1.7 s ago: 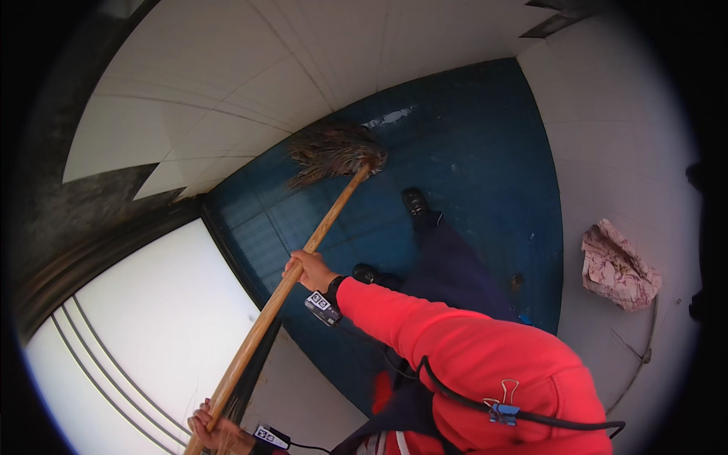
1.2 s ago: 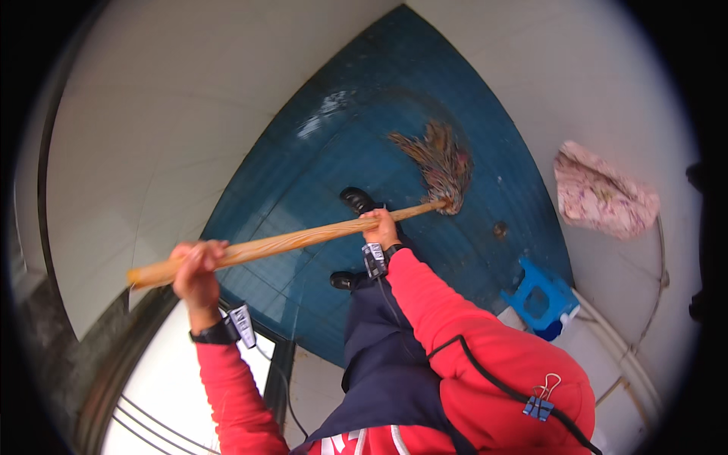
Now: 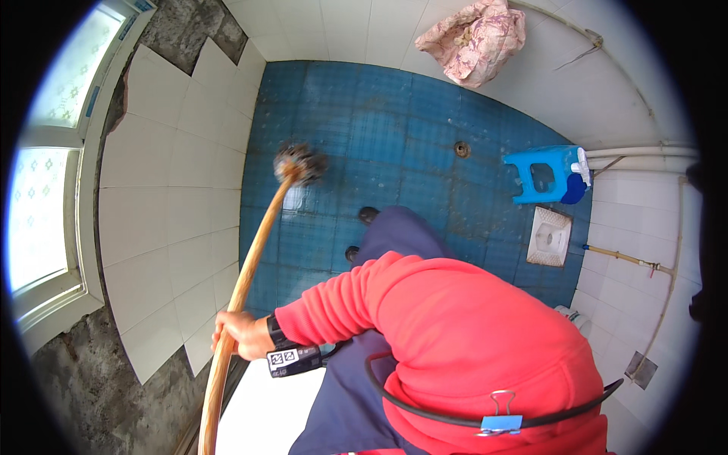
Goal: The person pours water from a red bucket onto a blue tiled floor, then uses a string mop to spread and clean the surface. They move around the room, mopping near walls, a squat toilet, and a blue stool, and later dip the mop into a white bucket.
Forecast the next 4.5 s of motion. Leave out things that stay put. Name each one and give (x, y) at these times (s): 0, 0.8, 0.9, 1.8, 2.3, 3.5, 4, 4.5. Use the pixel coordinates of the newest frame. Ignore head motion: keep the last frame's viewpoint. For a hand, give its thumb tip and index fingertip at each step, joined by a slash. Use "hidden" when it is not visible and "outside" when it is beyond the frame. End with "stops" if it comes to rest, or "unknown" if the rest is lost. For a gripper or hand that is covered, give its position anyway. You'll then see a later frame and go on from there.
string mop with wooden handle: (257, 248) (374, 233) (400, 226) (461, 219) (329, 268) (243, 183) (211, 99) (241, 75)
left hand: outside (319, 354)/(312, 360) (329, 309)/(319, 316) (317, 225)/(317, 223) outside (227, 323)/(236, 318) (134, 176)/(144, 177) (142, 119)/(149, 127)
right hand: (218, 324)/(220, 324) (352, 230)/(356, 233) (380, 221)/(383, 225) (457, 208)/(458, 210) (275, 314)/(278, 315) (242, 202)/(243, 204) (217, 110)/(218, 111) (253, 84)/(254, 87)

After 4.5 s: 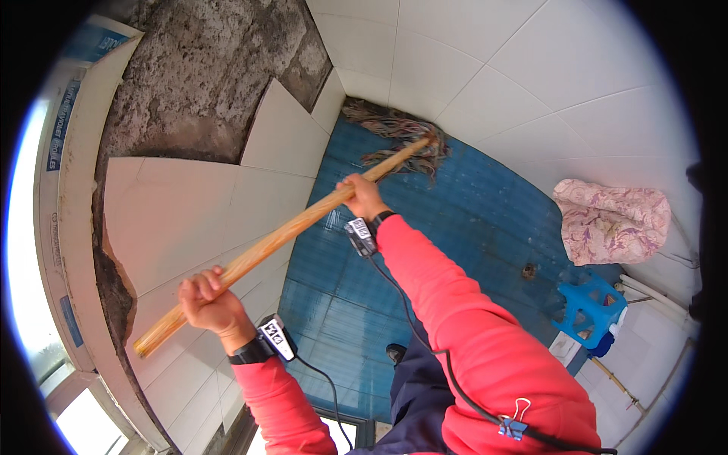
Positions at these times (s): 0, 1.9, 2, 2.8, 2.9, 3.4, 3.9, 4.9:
string mop with wooden handle: (346, 192) (382, 258) (381, 256) (281, 192) (294, 193) (365, 237) (362, 242) (343, 325)
left hand: (183, 284)/(200, 299) (371, 406)/(367, 407) (370, 405)/(365, 406) (347, 376)/(347, 383) (351, 380)/(350, 387) (386, 392)/(384, 396) (382, 370)/(378, 374) (401, 448)/(398, 452)
right hand: (347, 177)/(348, 180) (359, 308)/(364, 309) (355, 310)/(361, 310) (241, 323)/(262, 331) (263, 319)/(277, 326) (347, 293)/(353, 293) (354, 238)/(359, 241) (343, 337)/(348, 340)

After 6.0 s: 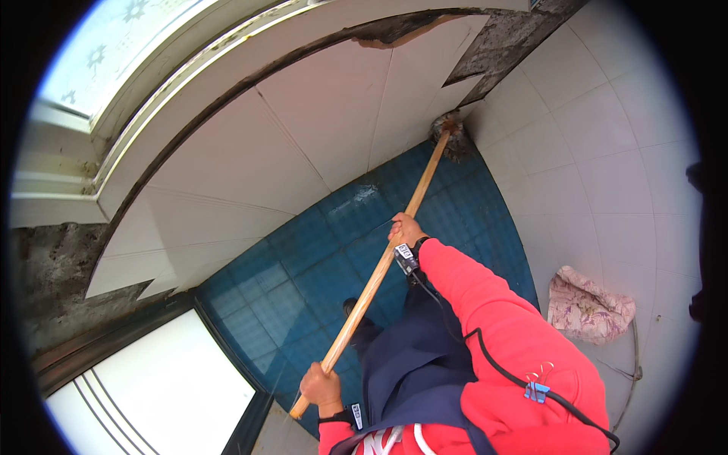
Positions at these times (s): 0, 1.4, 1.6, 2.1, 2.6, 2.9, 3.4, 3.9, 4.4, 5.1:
string mop with wooden handle: (398, 232) (369, 280) (378, 279) (336, 326) (234, 364) (252, 326) (361, 229) (485, 200) (502, 276) (474, 308)
left hand: (325, 367)/(322, 372) (313, 438)/(309, 440) (309, 425)/(305, 427) outside outside (213, 453)/(216, 454) (265, 334)/(269, 343) (410, 156)/(412, 164) (477, 206)/(481, 210) (333, 245)/(332, 257)
right hand: (393, 217)/(399, 221) (336, 323)/(342, 326) (354, 288)/(361, 293) (316, 338)/(324, 340) (224, 380)/(229, 385) (248, 310)/(251, 317) (353, 212)/(353, 218) (468, 194)/(467, 203) (494, 281)/(491, 288) (471, 299)/(471, 309)

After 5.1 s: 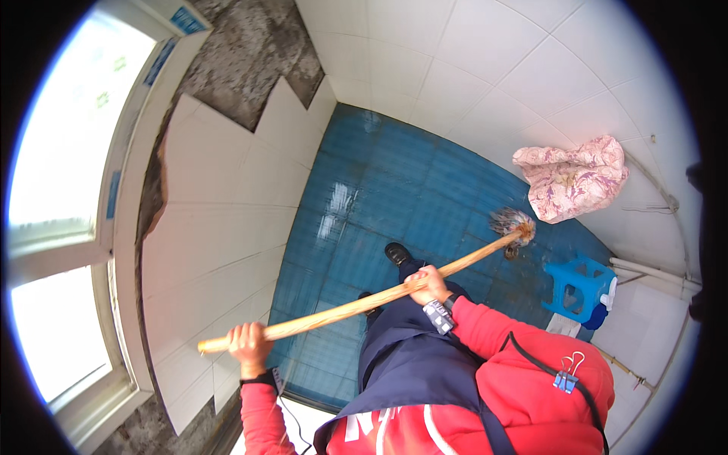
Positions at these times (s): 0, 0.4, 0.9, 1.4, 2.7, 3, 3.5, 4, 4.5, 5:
string mop with wooden handle: (412, 286) (338, 251) (334, 166) (401, 178) (463, 312) (394, 296) (347, 261) (439, 292) (502, 333) (509, 351)
left hand: (256, 327)/(258, 336) (238, 405)/(246, 413) (240, 242)/(245, 254) (299, 210)/(303, 219) (299, 316)/(298, 319) (228, 390)/(231, 395) (289, 370)/(296, 375) (364, 382)/(372, 389) (453, 355)/(456, 359) (445, 365)/(445, 369)
right hand: (420, 268)/(426, 276) (317, 259)/(324, 264) (333, 156)/(335, 162) (407, 169)/(409, 174) (451, 301)/(446, 303) (368, 290)/(371, 296) (318, 238)/(320, 241) (409, 278)/(409, 278) (487, 316)/(486, 317) (500, 334)/(497, 334)

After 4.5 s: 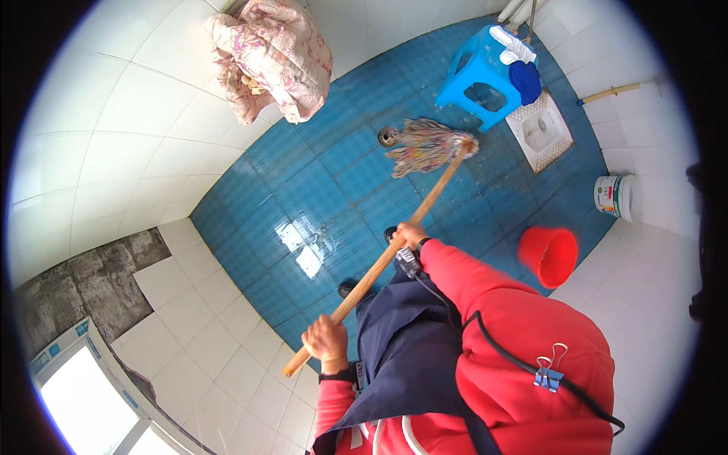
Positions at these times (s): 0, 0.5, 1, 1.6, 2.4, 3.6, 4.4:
string mop with wooden handle: (405, 234) (442, 237) (394, 323) (427, 304) (531, 201) (500, 261) (548, 187)
left hand: (327, 325)/(329, 328) (355, 327)/(355, 332) (304, 454)/outside (383, 435)/(391, 438) (476, 293)/(470, 299) (447, 327)/(443, 330) (493, 258)/(487, 262)
right hand: (396, 225)/(397, 226) (432, 222)/(430, 225) (360, 352)/(363, 352) (391, 306)/(392, 306) (514, 196)/(514, 199) (478, 255)/(477, 257) (530, 185)/(531, 186)

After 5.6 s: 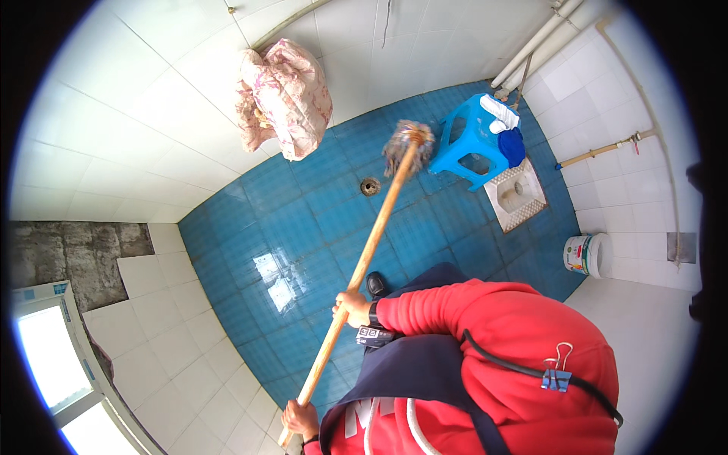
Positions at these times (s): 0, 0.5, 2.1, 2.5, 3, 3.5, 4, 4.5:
string mop with wooden handle: (363, 264) (304, 246) (411, 123) (410, 123) (401, 132) (388, 165) (350, 177) (325, 207)
blue plastic stool: (477, 141) (477, 141) (475, 143) (477, 203) (484, 247) (485, 208) stops
left hand: (298, 402)/(299, 408) (276, 367)/(279, 372) (364, 163)/(356, 164) (356, 166)/(346, 167) (357, 180)/(344, 182) (326, 234)/(319, 239) (296, 311)/(292, 309) (241, 375)/(231, 377)
right hand: (335, 298)/(338, 298) (283, 273)/(286, 276) (494, 177)/(484, 169) (494, 241)/(504, 242) (500, 290)/(492, 292) (453, 187)/(449, 198) (341, 181)/(342, 187) (312, 209)/(314, 213)

